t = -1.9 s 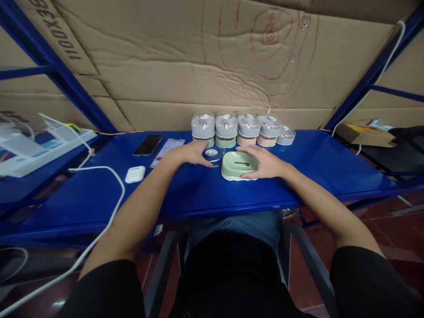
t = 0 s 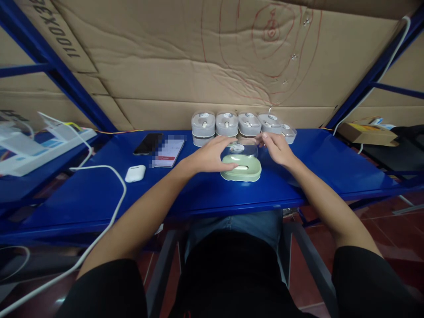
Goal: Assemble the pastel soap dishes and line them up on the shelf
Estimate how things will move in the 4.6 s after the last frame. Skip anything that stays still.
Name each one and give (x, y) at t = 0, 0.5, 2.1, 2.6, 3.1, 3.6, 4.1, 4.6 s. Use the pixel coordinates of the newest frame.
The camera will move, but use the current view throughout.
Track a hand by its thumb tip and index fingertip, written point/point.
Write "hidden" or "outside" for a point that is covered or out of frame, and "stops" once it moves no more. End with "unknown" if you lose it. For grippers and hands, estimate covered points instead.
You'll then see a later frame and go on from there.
green soap dish: (241, 169) (244, 171) (227, 157) (220, 157) (197, 151) (205, 154) stops
clear lid of green dish: (240, 149) (244, 160) (226, 152) (219, 151) (198, 147) (206, 148) stops
grey soap dish: (288, 136) (288, 136) (288, 141) (294, 144) (280, 153) (258, 168) (259, 165) (260, 165)
clear lid of grey dish: (288, 129) (288, 129) (289, 135) (294, 139) (282, 145) (260, 157) (282, 145) (282, 147)
left hand: (236, 166)/(239, 142) (240, 177)/(248, 155) (226, 162)/(236, 151) (226, 158)/(230, 149) (230, 159)/(232, 151) (249, 182)/(252, 144) (254, 182)/(260, 167) (252, 179)/(258, 166)
right hand: (262, 134)/(253, 144) (247, 162)/(243, 148) (279, 140)/(292, 132) (281, 142)/(298, 132) unknown

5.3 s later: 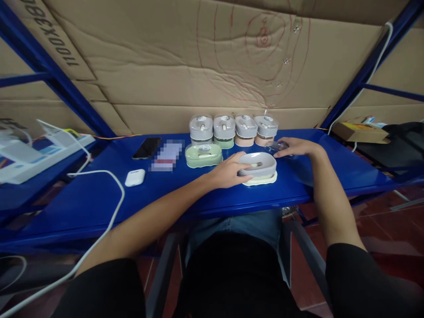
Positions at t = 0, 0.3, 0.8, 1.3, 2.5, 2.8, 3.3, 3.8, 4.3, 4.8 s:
grey soap dish: (257, 165) (255, 159) (237, 134) (259, 168) (257, 169) (253, 168) (252, 168) (252, 167) (244, 154) (203, 145)
clear lid of grey dish: (278, 148) (277, 147) (277, 147) (278, 147) (258, 157) (253, 162) (252, 162) (252, 160) (244, 148) (203, 139)
cream soap dish base: (260, 179) (260, 179) (260, 179) (260, 179) (258, 180) hidden hidden hidden (245, 165) (238, 167)
left hand: (250, 177)/(254, 168) (249, 172)/(251, 163) (236, 151)/(235, 141) (253, 182)/(256, 170) (252, 184)/(246, 148) (251, 182)/(243, 148) (250, 181)/(246, 153) (252, 176)/(246, 150) (240, 164)/(235, 134) (201, 155)/(197, 129)
right hand: (273, 156)/(273, 148) (273, 156)/(273, 149) (273, 156)/(273, 148) (272, 156)/(273, 148) (263, 172)/(248, 147) (259, 179)/(240, 153) (257, 180)/(239, 151) (257, 179)/(241, 150) (252, 167)/(246, 134) (210, 158)/(211, 127)

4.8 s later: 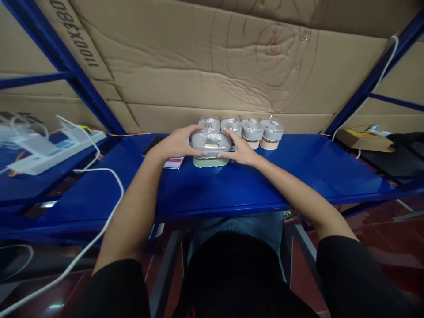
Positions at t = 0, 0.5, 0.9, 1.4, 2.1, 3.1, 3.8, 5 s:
green soap dish: (211, 161) (207, 163) (233, 172) (287, 170) (291, 142) (283, 143) hidden (289, 143)
grey soap dish: (211, 146) (210, 149) (235, 158) (293, 161) (297, 133) (287, 131) (291, 132) (291, 132)
clear lid of grey dish: (211, 140) (210, 142) (235, 151) (294, 154) (297, 129) (287, 126) (291, 127) (291, 127)
cream soap dish base: (247, 167) (240, 167) (235, 168) (290, 169) hidden hidden hidden hidden
grey soap dish: (272, 132) (272, 132) (272, 132) (272, 132) (272, 132) (272, 132) (270, 132) (238, 157)
clear lid of grey dish: (272, 125) (272, 125) (272, 125) (272, 125) (272, 125) (272, 125) (270, 127) (238, 151)
left hand: (208, 155)/(205, 130) (208, 161)/(206, 133) (230, 171)/(229, 137) (241, 175)/(239, 144) (241, 176)/(240, 149) (240, 177)/(239, 152) (239, 177)/(240, 153) (238, 165)/(228, 140)
right hand: (216, 158)/(218, 128) (216, 166)/(219, 130) (240, 177)/(243, 141) (292, 177)/(308, 148) (290, 144)/(311, 127) (274, 144)/(287, 120) (266, 143)/(269, 126) (243, 171)/(239, 151)

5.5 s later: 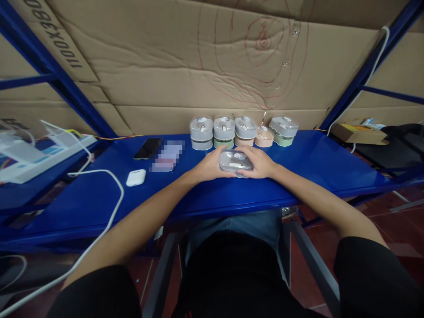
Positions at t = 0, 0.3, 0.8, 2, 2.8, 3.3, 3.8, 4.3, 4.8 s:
grey soap dish: (235, 163) (234, 164) (235, 164) (224, 153) (235, 166) stops
clear lid of grey dish: (235, 158) (250, 144) (256, 149) (256, 154) (256, 154) (256, 152) (244, 155) (237, 159) (238, 161)
left hand: (236, 178)/(230, 147) (235, 177)/(232, 147) (233, 175)/(236, 165) (226, 161)/(217, 161) (233, 177)/(229, 167) (232, 179)/(235, 157) (236, 182)/(232, 147) (238, 176)/(234, 148) (237, 177)/(232, 152)
right hand: (236, 173)/(232, 152) (248, 154)/(246, 141) (255, 160)/(253, 149) (256, 165)/(252, 150) (257, 165)/(252, 150) (255, 165)/(250, 146) (246, 168)/(240, 143) (239, 177)/(231, 147) (256, 148)/(259, 132)

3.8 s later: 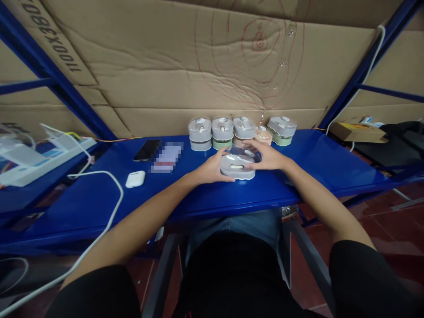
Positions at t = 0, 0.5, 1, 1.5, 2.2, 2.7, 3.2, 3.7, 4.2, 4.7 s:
grey soap dish: (237, 168) (236, 166) (237, 166) (237, 167) (230, 161) (227, 157) (226, 157) (220, 156) stops
clear lid of grey dish: (242, 155) (236, 159) (237, 161) (237, 161) (230, 154) (227, 151) (226, 151) (221, 150) stops
peach soap dish: (263, 137) (263, 137) (261, 139) (261, 141) (263, 147) (263, 153) (256, 163) (253, 170) (253, 173) (253, 174)
clear lid of peach dish: (262, 132) (262, 132) (261, 135) (261, 137) (263, 141) (263, 146) (255, 156) (266, 147) stops
left hand: (235, 182)/(231, 147) (237, 176)/(232, 149) (236, 177)/(231, 152) (235, 179)/(231, 149) (228, 170)/(225, 148) (225, 163)/(222, 144) (227, 163)/(227, 147) (241, 182)/(246, 161) (243, 188)/(247, 178) (245, 187)/(258, 178)
right hand: (245, 168)/(238, 143) (238, 177)/(230, 148) (255, 148)/(258, 132) (257, 141)/(261, 136) (257, 143)/(266, 138) (254, 147)/(266, 139) (254, 173)/(244, 149) (257, 155)/(252, 140) (256, 153)/(256, 139) (256, 153)/(257, 141)

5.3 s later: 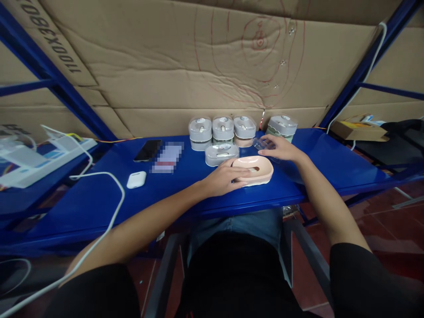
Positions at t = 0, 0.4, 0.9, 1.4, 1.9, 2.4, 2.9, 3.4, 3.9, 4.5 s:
peach soap dish: (253, 170) (250, 163) (226, 140) (246, 153) (252, 166) (253, 170) (253, 173) stops
left hand: (245, 183)/(255, 176) (244, 177)/(251, 169) (226, 153)/(229, 145) (240, 169)/(245, 158) (245, 180)/(254, 172) (245, 186)/(252, 179) (244, 188)/(250, 163) (244, 192)/(246, 161) (243, 190)/(249, 165) (242, 190)/(246, 162)

